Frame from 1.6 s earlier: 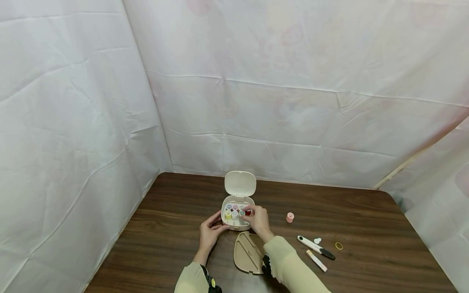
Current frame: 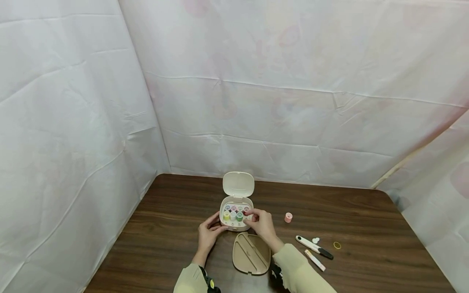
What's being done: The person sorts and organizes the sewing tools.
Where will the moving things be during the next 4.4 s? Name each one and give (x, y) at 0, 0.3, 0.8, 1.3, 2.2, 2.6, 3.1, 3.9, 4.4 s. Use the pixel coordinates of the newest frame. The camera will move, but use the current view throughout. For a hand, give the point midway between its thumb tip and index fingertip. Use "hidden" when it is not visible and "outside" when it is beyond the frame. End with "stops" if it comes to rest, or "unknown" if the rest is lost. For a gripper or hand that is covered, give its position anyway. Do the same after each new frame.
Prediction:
pink thread spool: (289, 217) (289, 217) (289, 217) (289, 217) (288, 217) (289, 217) (287, 216) (273, 214) (262, 213)

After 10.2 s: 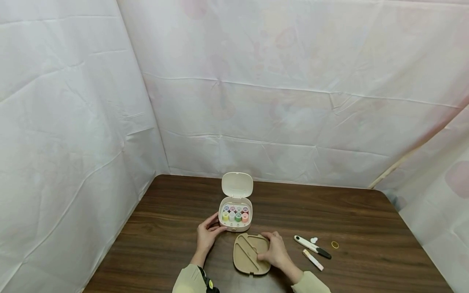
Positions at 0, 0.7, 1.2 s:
tan divided tray: (252, 254) (247, 240) (239, 228)
right hand: (260, 249) (256, 235) (247, 223)

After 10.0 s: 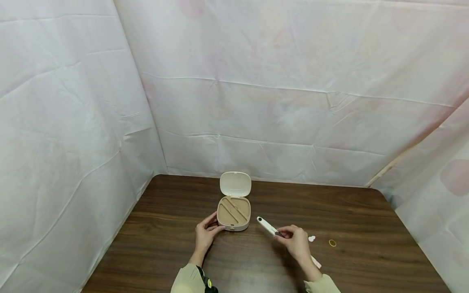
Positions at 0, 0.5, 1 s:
white and black thread snips: (274, 231) (261, 225) (249, 220)
right hand: (276, 236) (263, 230) (251, 225)

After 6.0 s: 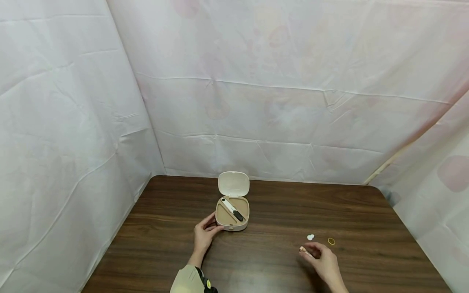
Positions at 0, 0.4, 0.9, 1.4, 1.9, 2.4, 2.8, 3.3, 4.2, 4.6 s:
pale pink needle tube: (309, 255) (309, 255) (310, 256) (309, 255) (309, 255) (303, 249) (292, 242) (279, 234) (256, 216) hidden
right hand: (302, 252) (307, 256) (308, 259) (309, 260) (308, 259) (301, 253) (291, 245) (278, 236) (254, 219) unknown

